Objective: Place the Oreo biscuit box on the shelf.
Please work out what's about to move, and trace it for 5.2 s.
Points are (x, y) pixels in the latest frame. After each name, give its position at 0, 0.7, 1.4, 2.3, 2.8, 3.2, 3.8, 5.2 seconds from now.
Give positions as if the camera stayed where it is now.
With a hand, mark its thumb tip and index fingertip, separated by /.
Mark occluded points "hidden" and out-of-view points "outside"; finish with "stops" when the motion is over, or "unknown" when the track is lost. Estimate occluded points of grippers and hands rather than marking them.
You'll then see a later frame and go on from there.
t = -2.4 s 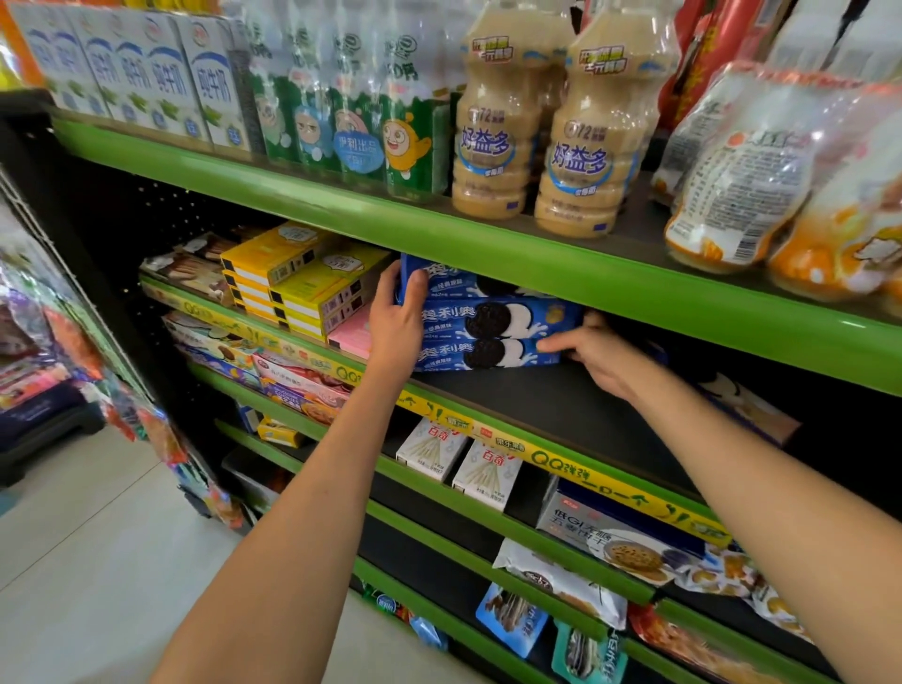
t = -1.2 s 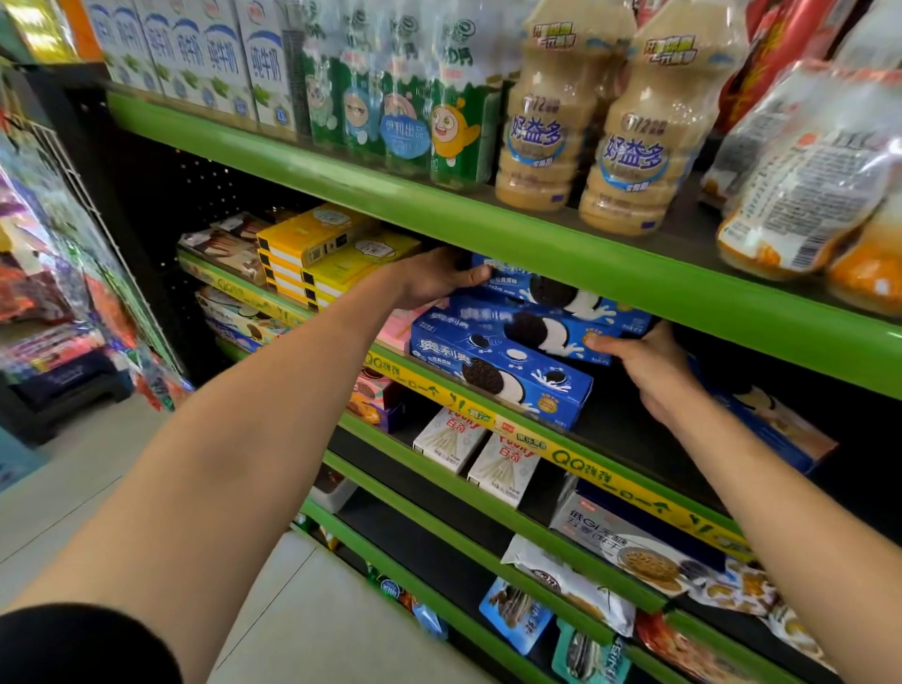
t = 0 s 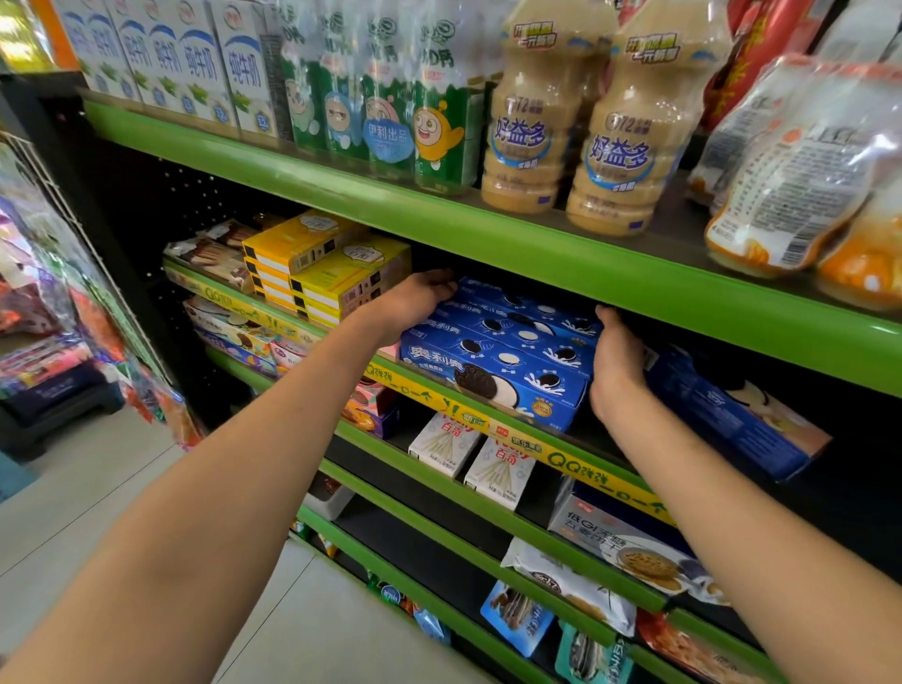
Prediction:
stack of blue Oreo boxes with white cream picture: (500, 350) (500, 354) (495, 354) (488, 363) stops
blue and peach Oreo box: (736, 413) (736, 413) (736, 413) (822, 456) outside outside (901, 496) (873, 496)
left hand: (453, 290)/(458, 278) (437, 294)/(452, 287) (445, 278)/(451, 290) (658, 386)/(672, 334) (705, 475)/(730, 412) (698, 474)/(710, 406) (654, 451)/(683, 379) (646, 452)/(667, 384)
right hand: (587, 302)/(584, 312) (591, 312)/(580, 319) (577, 337)/(593, 324) (800, 509)/(798, 436) (874, 560)/outside (878, 562)/outside (852, 522)/(862, 437) (834, 538)/(898, 481)

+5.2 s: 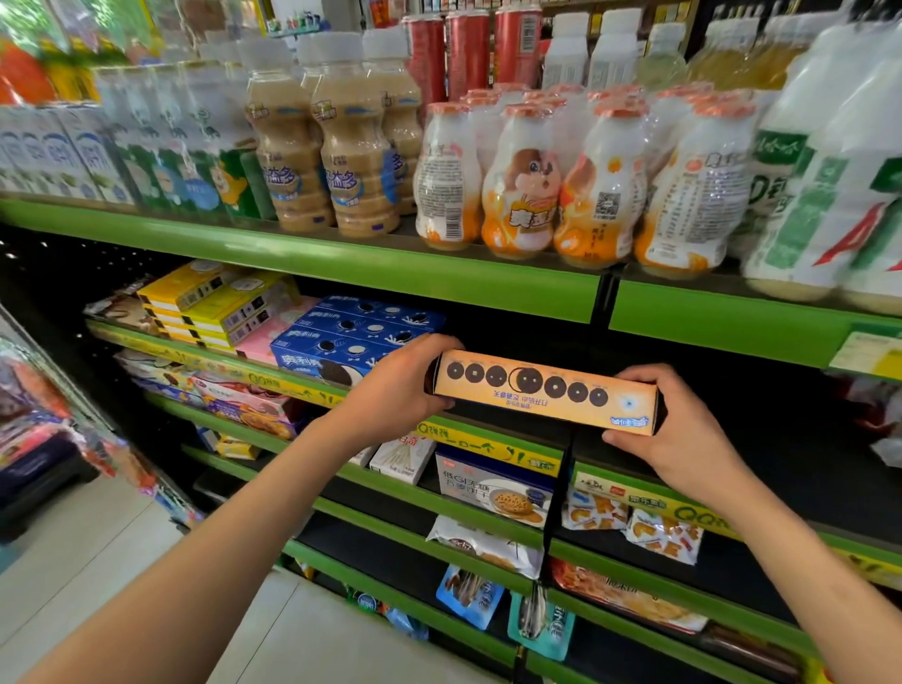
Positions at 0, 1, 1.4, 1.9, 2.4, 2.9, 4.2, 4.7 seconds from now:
blue and peach Oreo box: (544, 391) (342, 334) (340, 336) stops
left hand: (451, 400)/(459, 344) (265, 337)/(274, 322) (272, 337)/(284, 323) (273, 337)/(282, 326) (255, 492)/(262, 485) outside outside outside
right hand: (603, 441)/(616, 384) (381, 365)/(392, 316) (382, 366)/(394, 309) (383, 368)/(406, 300) (396, 472)/(391, 461) outside outside outside

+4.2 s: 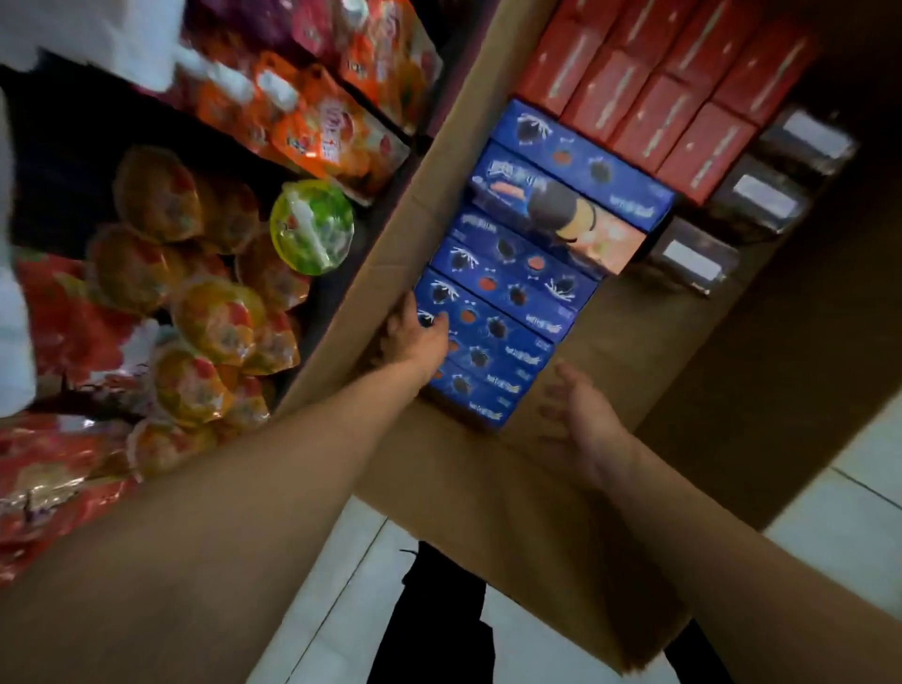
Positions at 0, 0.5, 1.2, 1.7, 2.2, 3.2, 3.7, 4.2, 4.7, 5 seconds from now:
stack of blue chocolate Oreo boxes: (486, 336) (498, 331) (518, 350) (512, 359) (513, 376) hidden hidden hidden hidden hidden
left hand: (441, 313)/(404, 294) (449, 304)/(419, 293) (464, 277)/(457, 280) (473, 281)/(463, 281) (472, 303)/(459, 300) unknown
right hand: (557, 361)/(548, 371) (567, 335)/(526, 343) (598, 346)/(584, 352) (592, 357)/(584, 356) (584, 374)/(582, 374) unknown

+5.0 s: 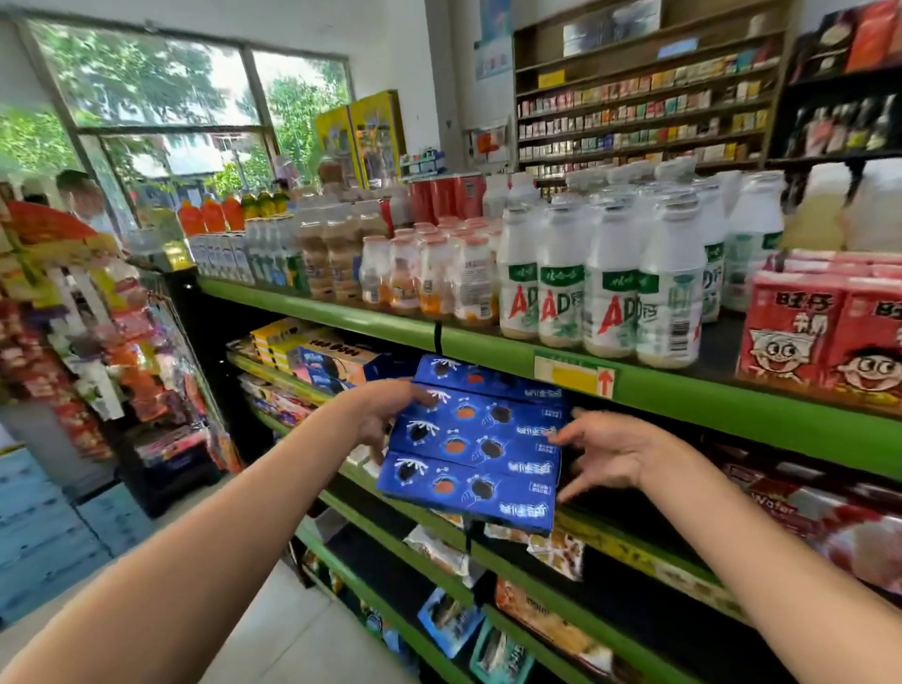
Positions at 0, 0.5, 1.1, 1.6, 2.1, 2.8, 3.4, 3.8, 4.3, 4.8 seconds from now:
stack of blue chocolate Oreo boxes: (476, 443) (494, 412) (493, 385) stops
blue chocolate Oreo box: hidden hidden (517, 423) (498, 417) (488, 416) (496, 410) (453, 401) (458, 407) (470, 420) (472, 421)
left hand: (439, 407)/(438, 405) (473, 379)/(474, 386) (479, 418)/(479, 387) (454, 423)/(462, 383) (443, 390)/(455, 395) (449, 389)/(455, 402) (474, 389)/(492, 401) (469, 411)/(488, 384) (458, 401)/(469, 400) (431, 382)/(444, 400)
right hand: (552, 454)/(545, 422) (560, 415)/(565, 413) (560, 446)/(596, 418) (540, 465)/(554, 422) (547, 450)/(559, 429) (565, 406)/(554, 449) (463, 442)/(483, 468) (521, 426)/(525, 400) (519, 441)/(532, 428) (522, 440)/(532, 430)

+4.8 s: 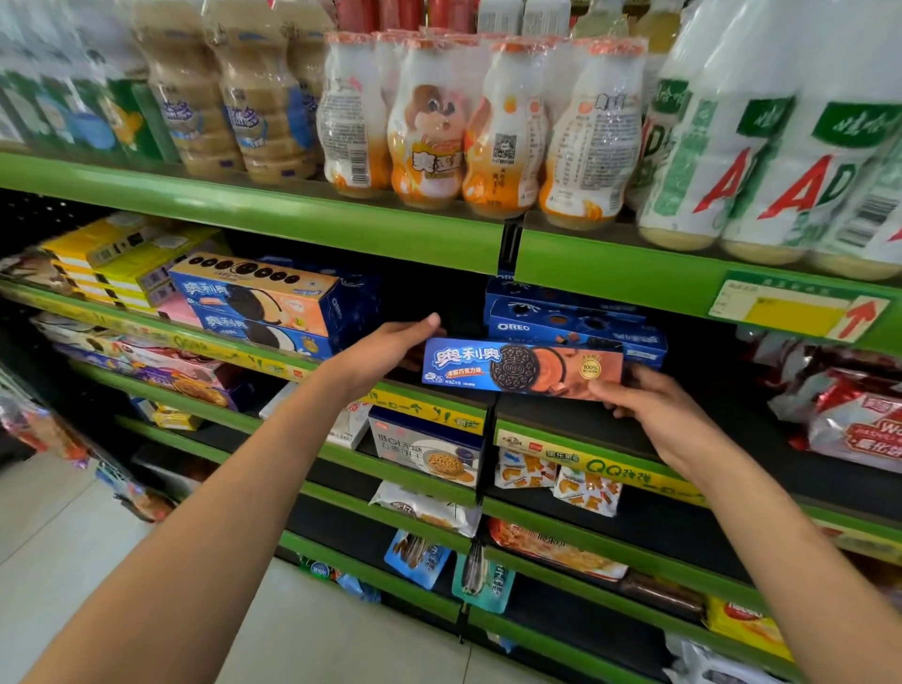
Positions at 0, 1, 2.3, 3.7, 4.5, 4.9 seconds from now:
blue chocolate Oreo box: (521, 369) (517, 370) (433, 363) (416, 360) stops
blue chocolate Oreo box: hidden hidden hidden (669, 397) (684, 409) (697, 415)
left hand: (443, 316)/(447, 338) (428, 385)/(440, 339) (451, 342)/(455, 329) (592, 395)/(578, 332) (578, 375)/(571, 359) (584, 384)/(575, 367)
right hand: (585, 385)/(585, 369) (590, 429)/(593, 367) (485, 408)/(489, 352) (750, 427)/(775, 384) (801, 421)/(781, 395) (768, 479)/(782, 396)

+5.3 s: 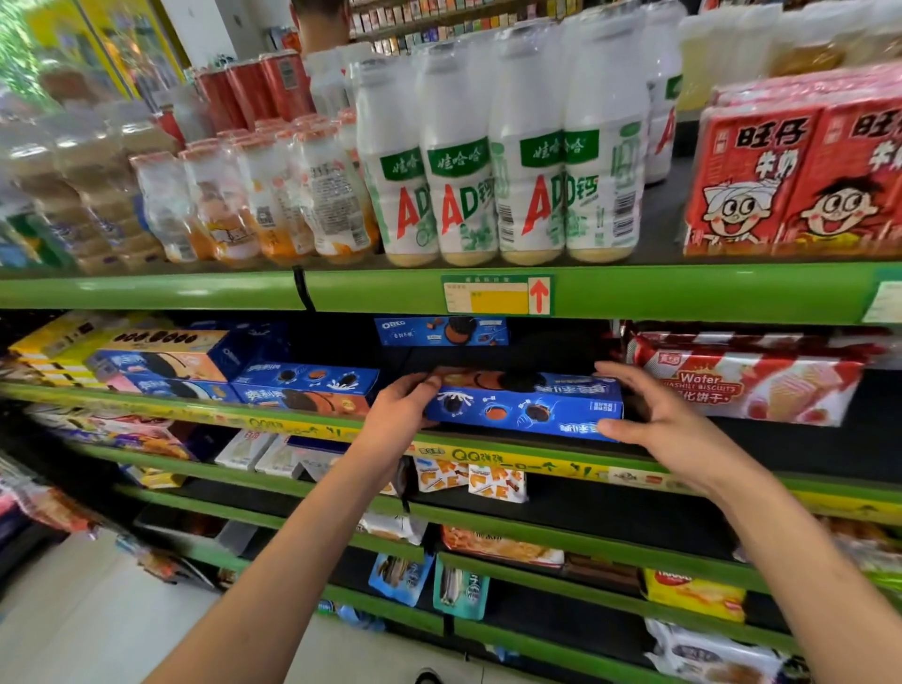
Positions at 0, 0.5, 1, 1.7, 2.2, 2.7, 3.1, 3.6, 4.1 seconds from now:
blue chocolate Oreo box: (521, 403) (525, 397) (494, 405) (515, 401) stops
left hand: (434, 375)/(436, 373) (452, 415)/(440, 386) (486, 382)/(488, 365) (459, 436)/(441, 358) (446, 433)/(430, 375) (447, 436)/(431, 375) (448, 434)/(432, 373) (447, 434)/(428, 367) (440, 440)/(434, 388)
right hand: (595, 431)/(591, 363) (597, 425)/(600, 361) (482, 411)/(503, 343) (576, 389)/(578, 362) (570, 431)/(586, 358) (577, 435)/(587, 357) (577, 437)/(587, 357) (581, 431)/(587, 357) (586, 442)/(586, 370)

